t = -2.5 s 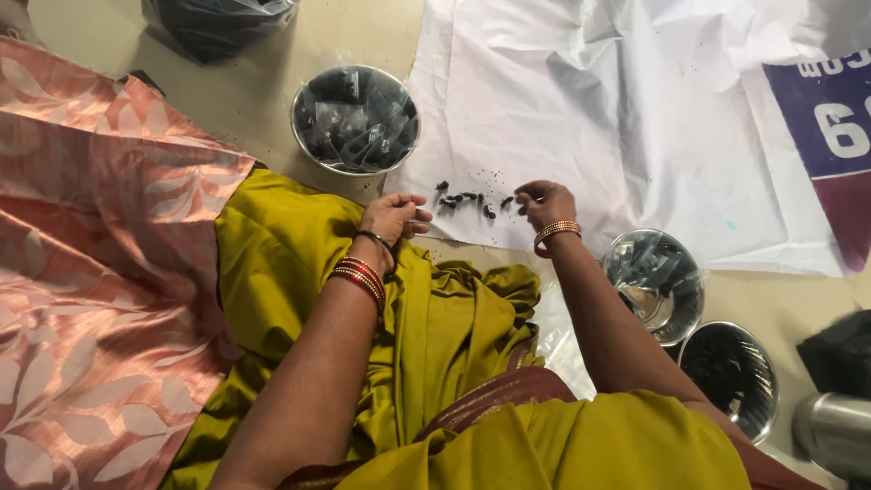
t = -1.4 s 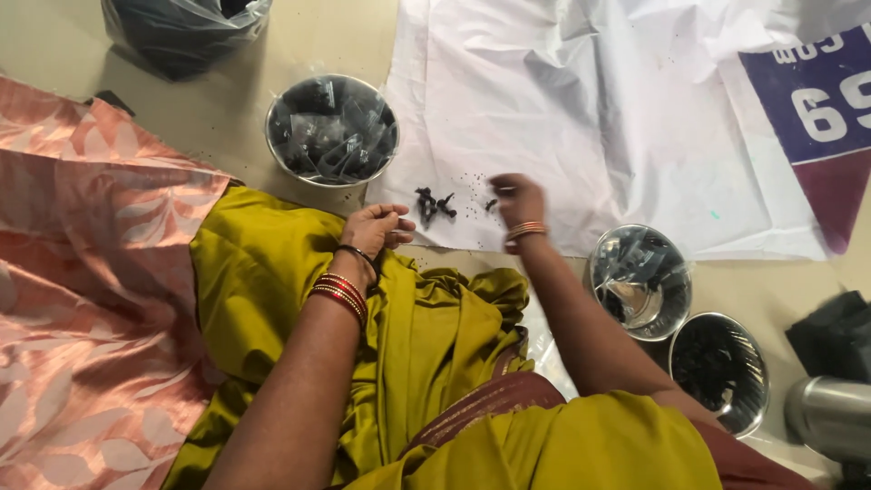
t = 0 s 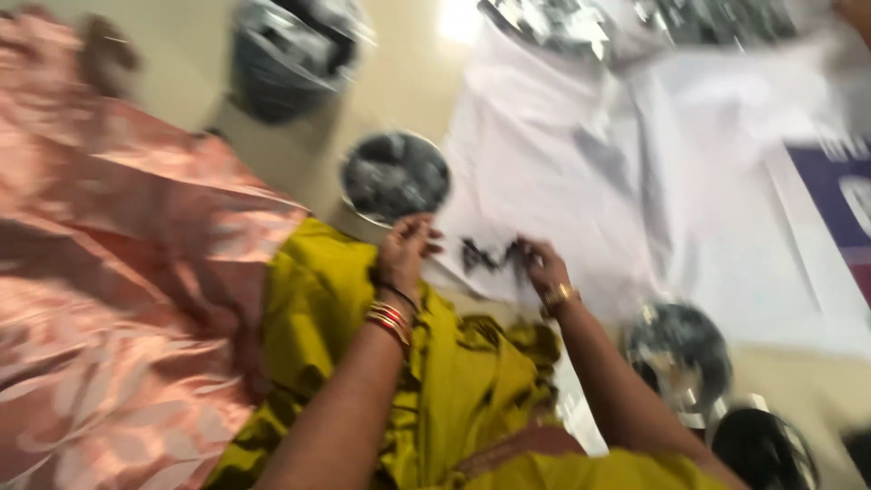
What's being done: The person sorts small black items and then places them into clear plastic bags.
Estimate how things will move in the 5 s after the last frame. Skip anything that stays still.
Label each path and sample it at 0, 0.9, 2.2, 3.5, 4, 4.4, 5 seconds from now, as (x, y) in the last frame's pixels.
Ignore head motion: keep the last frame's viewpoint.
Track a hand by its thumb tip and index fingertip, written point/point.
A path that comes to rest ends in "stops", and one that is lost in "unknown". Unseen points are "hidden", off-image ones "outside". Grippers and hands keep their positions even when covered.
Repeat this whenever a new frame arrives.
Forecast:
bunch of small black pieces: (487, 255) (532, 263) stops
left hand: (423, 225)/(431, 221) (458, 290)/(457, 275) (446, 470)/(482, 427) (431, 453)/(459, 413) (430, 443)/(458, 403) (428, 440)/(456, 398) (424, 447)/(452, 408)
right hand: (533, 256)/(523, 238) (595, 333)/(587, 323) (571, 368)/(575, 342) (583, 337)/(576, 320) (553, 323)/(557, 294) (579, 338)/(573, 328) (584, 326)/(578, 323)

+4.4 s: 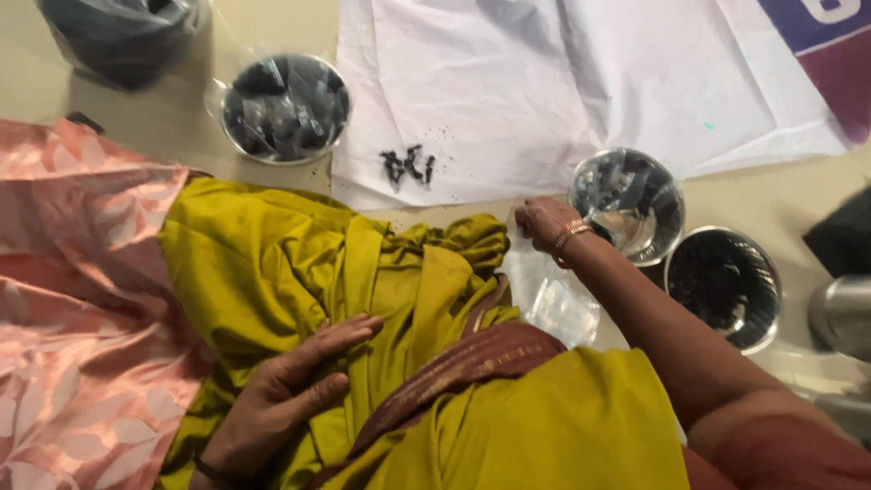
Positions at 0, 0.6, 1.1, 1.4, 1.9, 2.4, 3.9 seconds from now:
small clear plastic bag: hidden hidden hidden hidden hidden (555, 250) (383, 298)
left hand: (347, 386)/(371, 337) (348, 393)/(372, 347) (344, 389)/(369, 342) (347, 346)/(367, 320) (392, 308)/(407, 286) (394, 308)/(407, 289) (343, 267)/(331, 233)
right hand: (534, 234)/(526, 226) (531, 220)/(525, 220) (533, 200)/(530, 204) (567, 179)/(572, 179) (548, 222)/(553, 222) (562, 230)/(569, 218) (407, 275)/(416, 274)

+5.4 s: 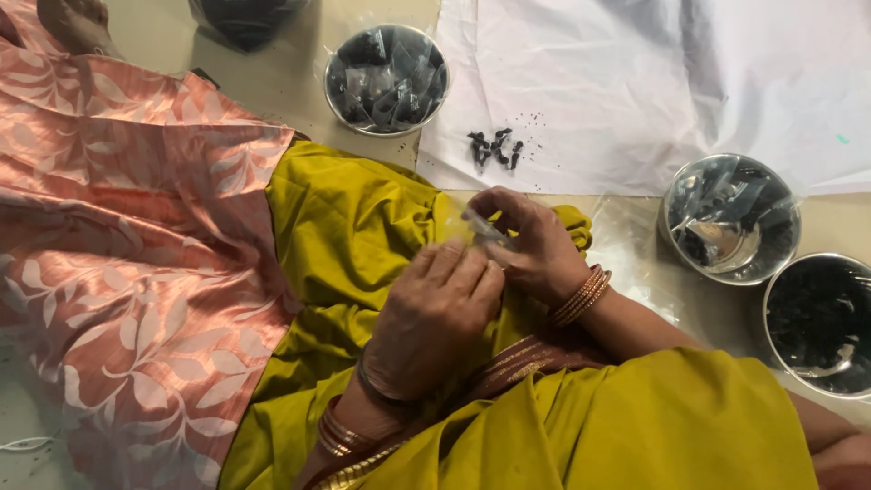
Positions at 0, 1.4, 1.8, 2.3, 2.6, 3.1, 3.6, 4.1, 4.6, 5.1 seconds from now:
bunch of small black pieces: (495, 148) (495, 148) (495, 148) (465, 151) (490, 141) (532, 125) (512, 113) (498, 109) (479, 120) (477, 138)
small clear plastic bag: (472, 229) (502, 228) (457, 170) (420, 163) (434, 156) (441, 157) (465, 151) (486, 154) stops
left hand: (493, 297)/(489, 260) (494, 242)/(499, 196) (459, 178)/(457, 153) (426, 165)/(415, 146) (433, 168)/(426, 147) (446, 165)/(441, 142) (466, 163)/(463, 139) (482, 168)/(482, 151) (485, 162)/(478, 143) (484, 169)/(484, 141)
right hand: (481, 243)/(475, 212) (487, 226)/(498, 165) (521, 168)/(518, 159) (455, 174)/(470, 120) (461, 155)/(460, 146) (523, 99)/(529, 113) (516, 86)/(511, 95) (517, 71)/(504, 89) (512, 69)/(491, 87) (514, 74)/(487, 87)

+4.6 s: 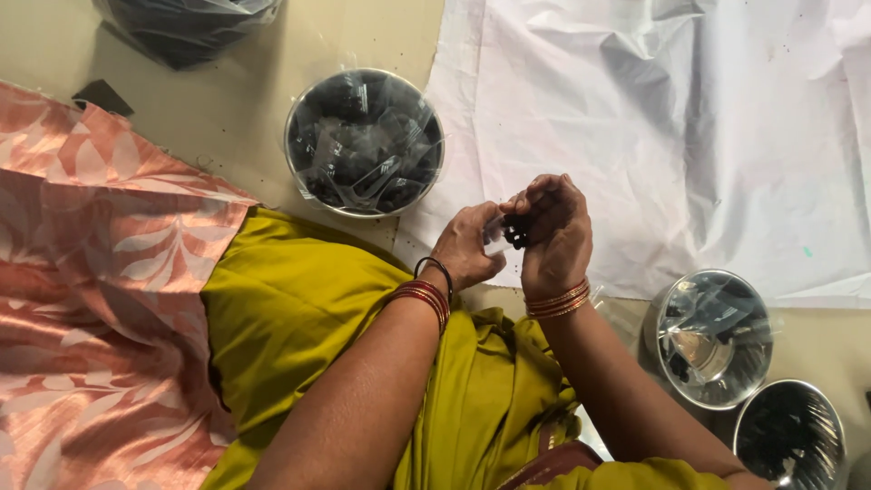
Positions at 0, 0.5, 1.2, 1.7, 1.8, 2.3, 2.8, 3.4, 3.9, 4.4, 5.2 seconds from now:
bunch of small black pieces: (519, 229) (498, 229) (488, 217) (494, 224) (491, 229) (495, 245) (503, 270) (483, 292) (486, 290) (485, 286) (479, 293)
small clear plastic bag: (498, 237) (494, 238) (486, 224) (493, 229) (494, 235) (493, 255) (505, 281) (490, 298) (492, 296) (493, 285) (486, 291)
left hand: (501, 253)/(496, 229) (496, 256)/(500, 224) (507, 239)/(482, 196) (503, 232)/(491, 208) (503, 232)/(491, 209) (500, 220)/(489, 211) (461, 202)/(475, 207) (480, 245)/(481, 240) (469, 235)/(469, 233) (468, 232)/(471, 237) (460, 229)/(466, 231)
right hand: (568, 178)/(539, 193) (561, 173)/(524, 178) (501, 235)/(499, 226) (514, 237)/(530, 206) (515, 238)/(529, 208) (513, 244)/(519, 227) (529, 249)/(534, 244) (497, 279)/(505, 263) (489, 288)/(484, 254) (480, 283)/(473, 261) (491, 274)/(490, 264)

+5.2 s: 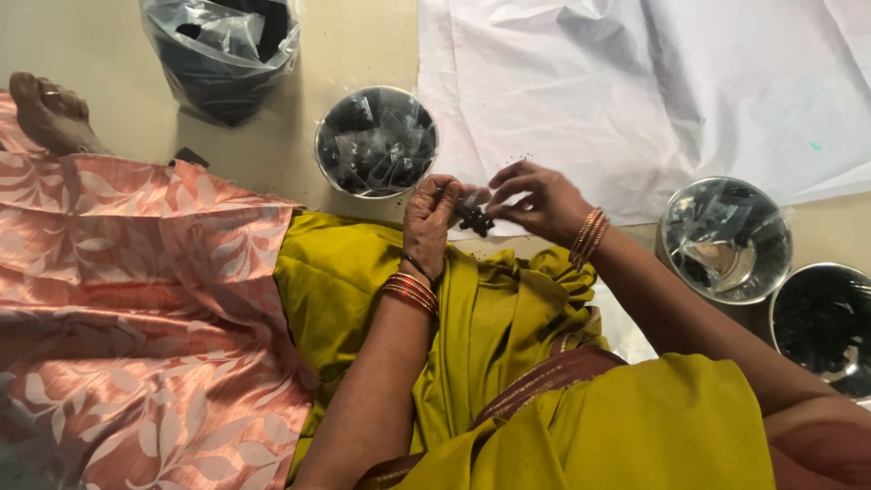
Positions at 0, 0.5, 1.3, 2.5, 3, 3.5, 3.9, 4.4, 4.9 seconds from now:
bunch of small black pieces: (474, 219) (507, 219) (533, 193) (600, 153) (623, 159) (602, 164) stops
small clear plastic bag: (474, 210) (507, 212) (536, 187) (607, 152) (622, 161) (600, 169) stops
left hand: (457, 184)/(463, 186) (484, 212)/(481, 209) (458, 206)/(451, 190) (447, 228)/(449, 228) (457, 232)/(457, 231) (460, 229)/(460, 228) (468, 221)/(467, 221) stops
right hand: (493, 215)/(492, 209) (500, 204)/(501, 184) (530, 193)/(523, 185) (602, 170)/(606, 171) (630, 170)/(627, 180) (616, 176)/(625, 188) (542, 214)/(551, 206) (522, 236)/(534, 210) (524, 237)/(537, 210)

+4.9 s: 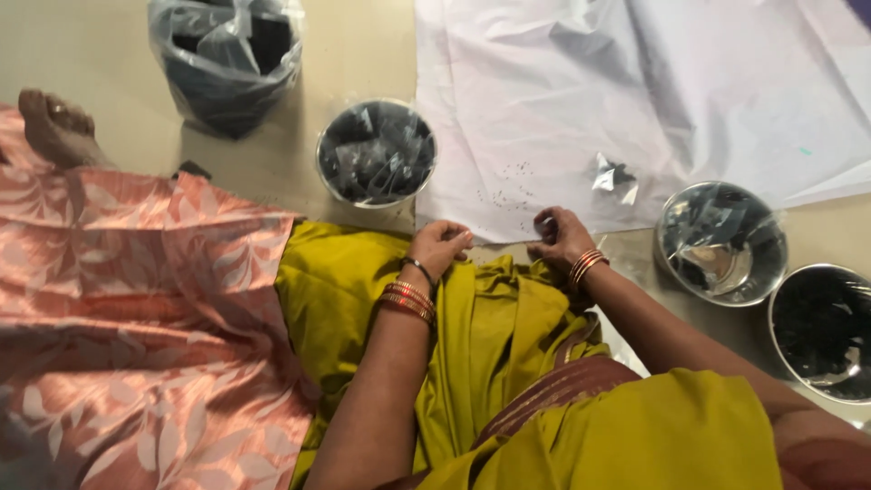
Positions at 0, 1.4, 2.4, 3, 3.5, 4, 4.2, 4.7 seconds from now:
small clear plastic bag: hidden hidden hidden hidden (583, 251) (600, 238) (530, 259) (485, 262)
left hand: (469, 235)/(467, 233) (478, 222)/(476, 222) (462, 230)/(461, 228) (442, 231)/(442, 230) (439, 232)/(439, 232) (469, 236)/(468, 227) (512, 256)/(508, 236) (466, 246)/(473, 247)
right hand: (527, 248)/(539, 222) (537, 243)/(547, 214) (533, 241)/(539, 220) (642, 219)/(637, 212) (586, 257)/(591, 229) (602, 217)/(609, 216) (549, 243)/(556, 248) (511, 260)/(504, 264)

